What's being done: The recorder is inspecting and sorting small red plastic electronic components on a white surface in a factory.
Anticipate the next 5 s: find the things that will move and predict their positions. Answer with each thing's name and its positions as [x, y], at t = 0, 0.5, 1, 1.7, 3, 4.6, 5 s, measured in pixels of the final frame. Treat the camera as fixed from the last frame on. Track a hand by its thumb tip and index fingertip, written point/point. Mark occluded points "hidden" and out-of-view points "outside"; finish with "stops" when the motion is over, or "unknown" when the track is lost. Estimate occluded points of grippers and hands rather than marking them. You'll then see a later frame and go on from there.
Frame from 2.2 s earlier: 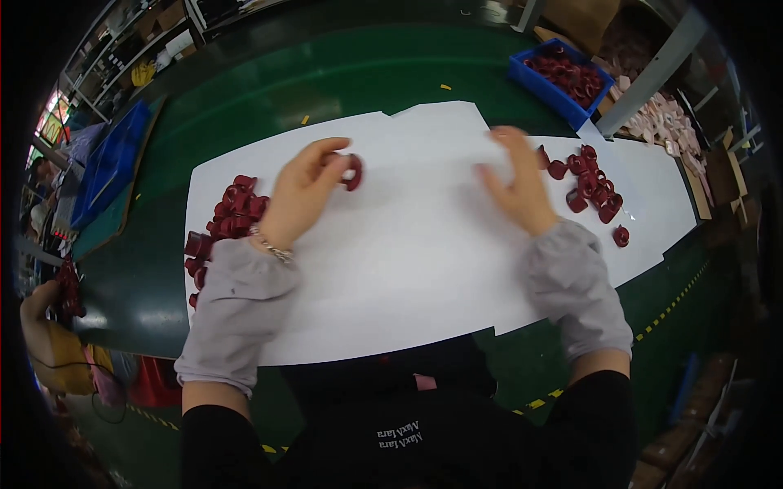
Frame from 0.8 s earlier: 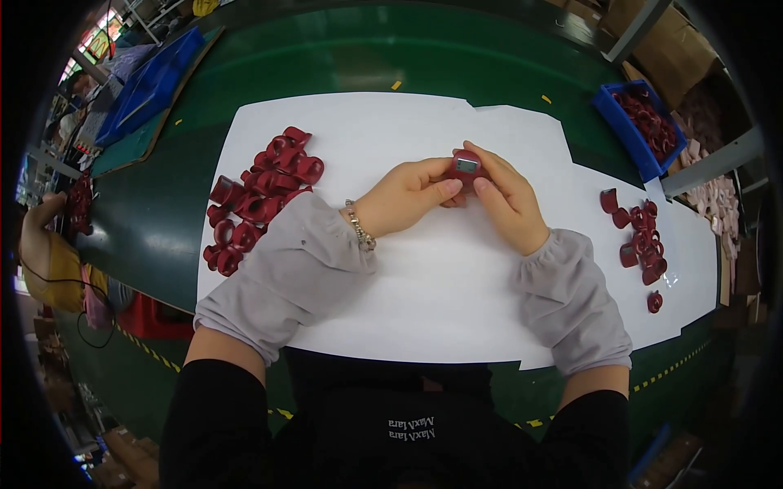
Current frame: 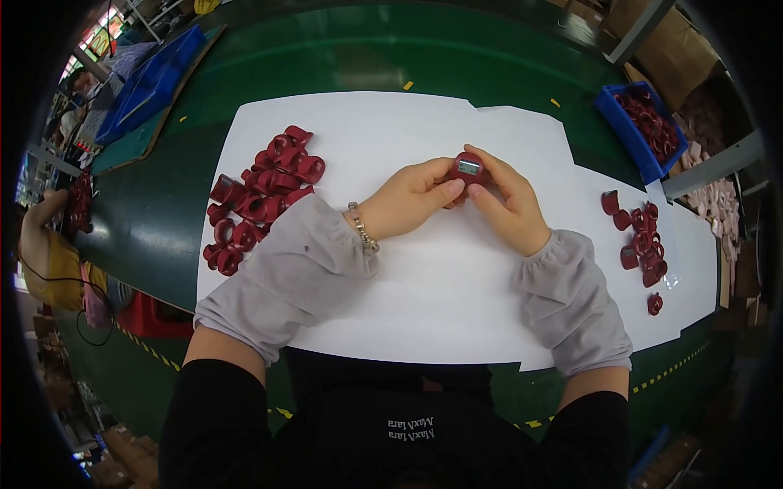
red ring-shaped counter with display: [311, 169] [311, 169] [311, 169] [311, 169] [462, 175] [464, 170] [466, 169]
left hand: [459, 183]/[472, 177] [460, 186]/[473, 180] [459, 180]/[472, 187] [461, 179]/[473, 189] [443, 158]/[451, 162] [457, 186]/[470, 174] [459, 182]/[471, 177]
right hand: [475, 191]/[467, 149] [476, 194]/[466, 157] [477, 197]/[468, 162] [469, 199]/[467, 163] [453, 194]/[451, 150] [471, 192]/[460, 149] [473, 192]/[460, 152]

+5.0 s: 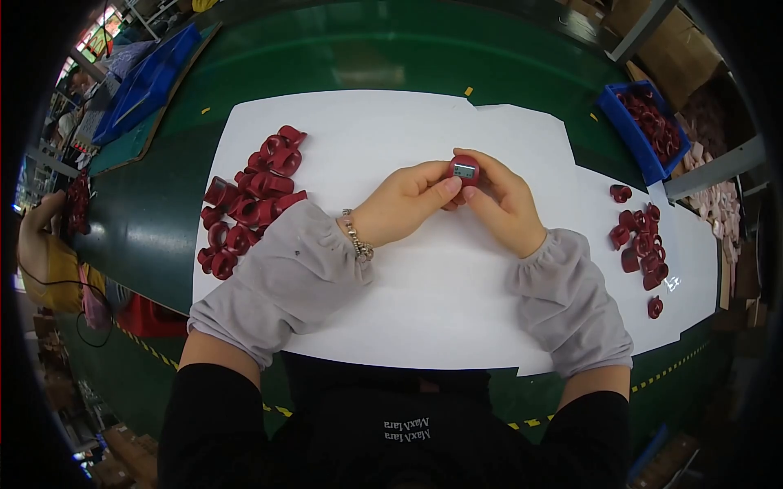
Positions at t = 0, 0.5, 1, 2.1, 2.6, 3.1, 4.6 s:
red ring-shaped counter with display: [464, 171] [465, 171] [462, 172] [479, 155] hidden hidden hidden
red ring-shaped counter with display: hidden hidden hidden hidden hidden [311, 137] [458, 173]
left hand: [457, 184]/[469, 178] [455, 183]/[469, 179] [453, 176]/[467, 182] [442, 166]/[461, 170] [448, 184]/[456, 169] [307, 151]/[308, 130] [445, 171]/[450, 193]
right hand: [471, 194]/[458, 153] [471, 193]/[458, 157] [468, 195]/[457, 157] [473, 176]/[467, 150] [492, 155]/[485, 135] [488, 162]/[481, 151] [479, 167]/[473, 146]

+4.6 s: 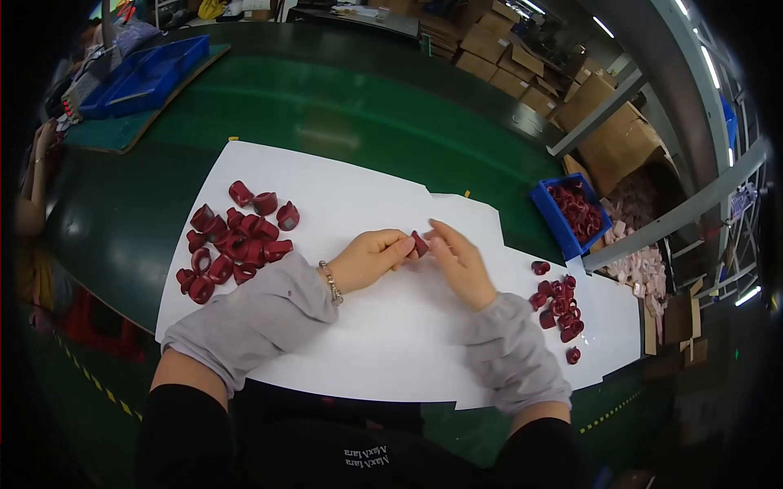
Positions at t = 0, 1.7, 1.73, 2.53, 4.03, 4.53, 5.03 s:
red ring-shaped counter with display: [418, 244] [415, 232] [415, 232] [415, 234] [419, 239] [419, 241] [567, 295]
left hand: [411, 242]/[411, 260] [408, 246]/[415, 235] [408, 245]/[415, 236] [408, 244]/[417, 239] [409, 244]/[422, 243] [406, 246]/[418, 242] [416, 253]/[425, 251]
right hand: [435, 242]/[431, 224] [419, 252]/[417, 221] [419, 252]/[417, 220] [418, 252]/[417, 221] [413, 258]/[417, 228] [414, 259]/[421, 230] [558, 287]/[575, 275]

